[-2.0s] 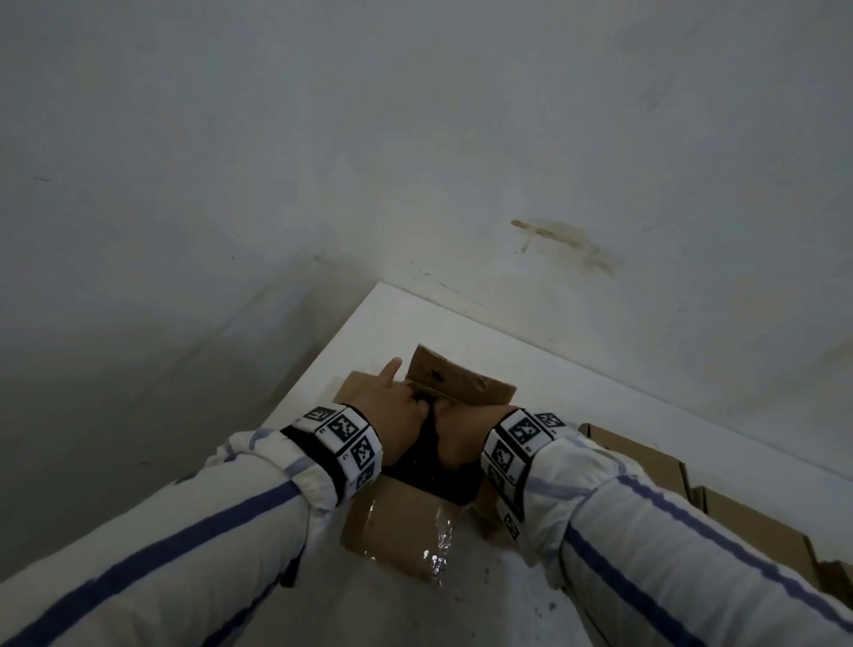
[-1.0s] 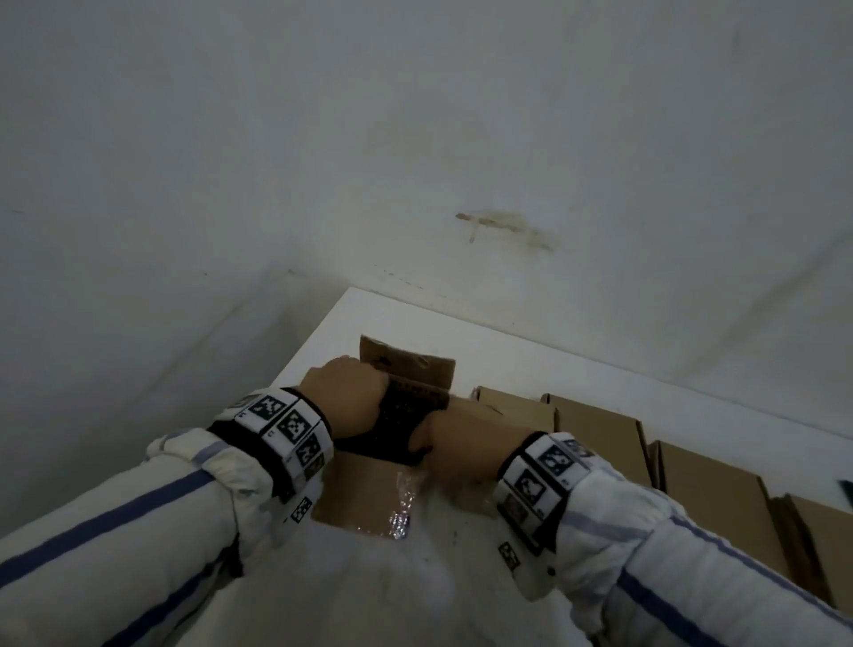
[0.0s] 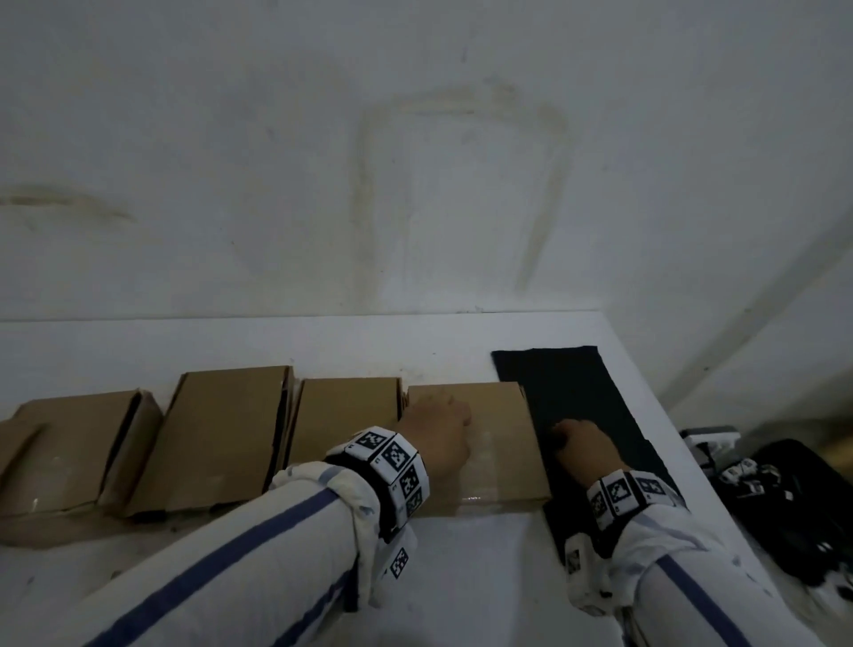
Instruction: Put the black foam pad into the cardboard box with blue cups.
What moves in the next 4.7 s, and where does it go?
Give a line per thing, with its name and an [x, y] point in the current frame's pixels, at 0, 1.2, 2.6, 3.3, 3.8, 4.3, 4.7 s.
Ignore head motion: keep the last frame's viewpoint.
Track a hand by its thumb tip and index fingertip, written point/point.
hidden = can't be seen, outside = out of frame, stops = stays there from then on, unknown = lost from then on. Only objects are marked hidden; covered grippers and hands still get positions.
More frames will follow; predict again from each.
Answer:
black foam pad: [576, 424] [141, 329] outside outside outside outside outside
left hand: [458, 437]/[465, 419] [140, 339]/[154, 349] outside outside outside outside outside
right hand: [562, 449]/[552, 434] [290, 367]/[312, 372] outside outside outside outside outside

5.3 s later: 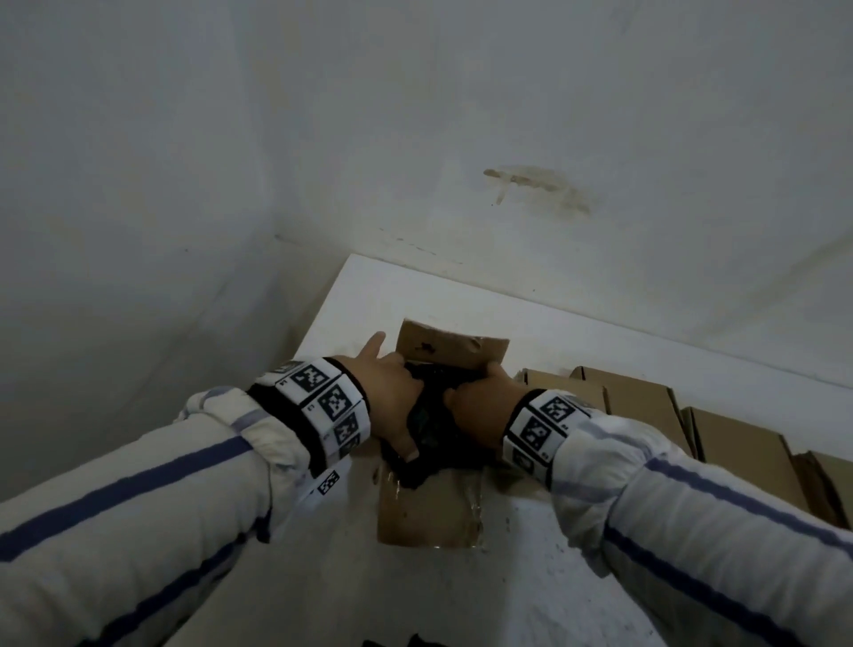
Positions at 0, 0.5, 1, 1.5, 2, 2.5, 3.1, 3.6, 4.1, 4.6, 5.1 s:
black foam pad: [432, 424] [448, 388] [444, 416] [446, 424] [439, 421] [420, 416] [466, 418] [466, 418] hidden hidden hidden
small taped cardboard box: [437, 447] [437, 447] [437, 447] [437, 447] [437, 447] [431, 441] [455, 449] [464, 451] [442, 456] [449, 453] [443, 447]
left hand: [419, 457]/[419, 398] [419, 425]/[422, 390] [406, 444]/[415, 389] [394, 433]/[424, 385] [397, 427]/[433, 375] [378, 379]/[396, 355] [437, 388]/[421, 354] [409, 390]/[419, 331] [369, 438]/[407, 416] [424, 447]/[410, 402] [411, 427]/[377, 349]
right hand: [456, 423]/[458, 414] [446, 442]/[444, 439] [464, 394]/[474, 402] [474, 428]/[461, 403] [461, 466]/[475, 450] [458, 449]/[426, 429] [505, 387]/[485, 365] [530, 410]/[529, 386] [476, 416]/[461, 415] [476, 394]/[457, 390] [464, 360]/[445, 332]

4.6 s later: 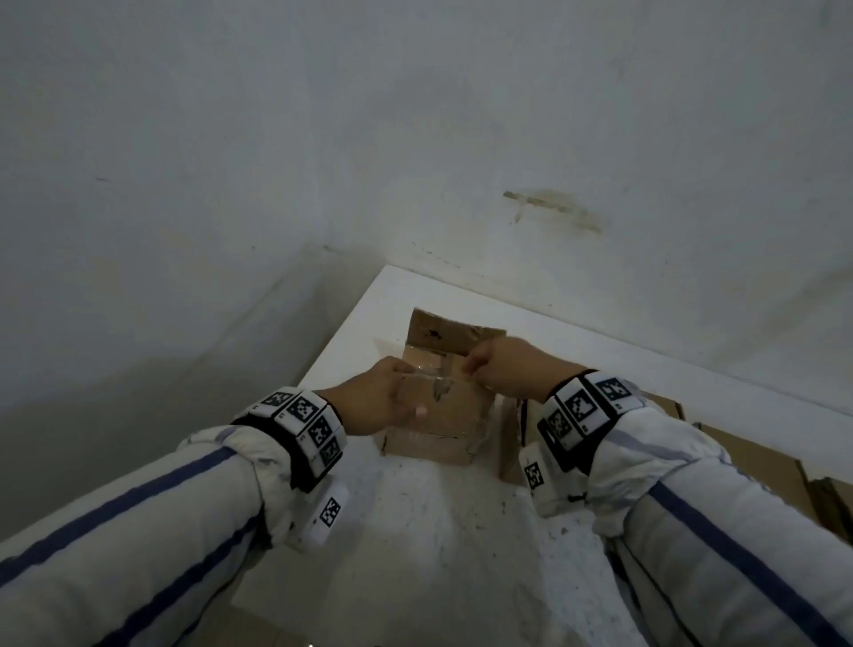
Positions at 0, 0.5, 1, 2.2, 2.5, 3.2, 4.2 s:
small taped cardboard box: [440, 403] [439, 405] [436, 408] [462, 391] [456, 393] [432, 412] [437, 422]
left hand: [426, 413]/[419, 379] [418, 400]/[396, 335] [420, 404]/[413, 334] [459, 339]/[463, 347] [459, 331]/[467, 333] [409, 388]/[405, 330] [414, 389]/[423, 364]
right hand: [475, 372]/[460, 371] [469, 346]/[454, 323] [455, 366]/[452, 363] [483, 327]/[476, 326] [465, 349]/[462, 331] [447, 381]/[450, 379] [422, 395]/[461, 371]

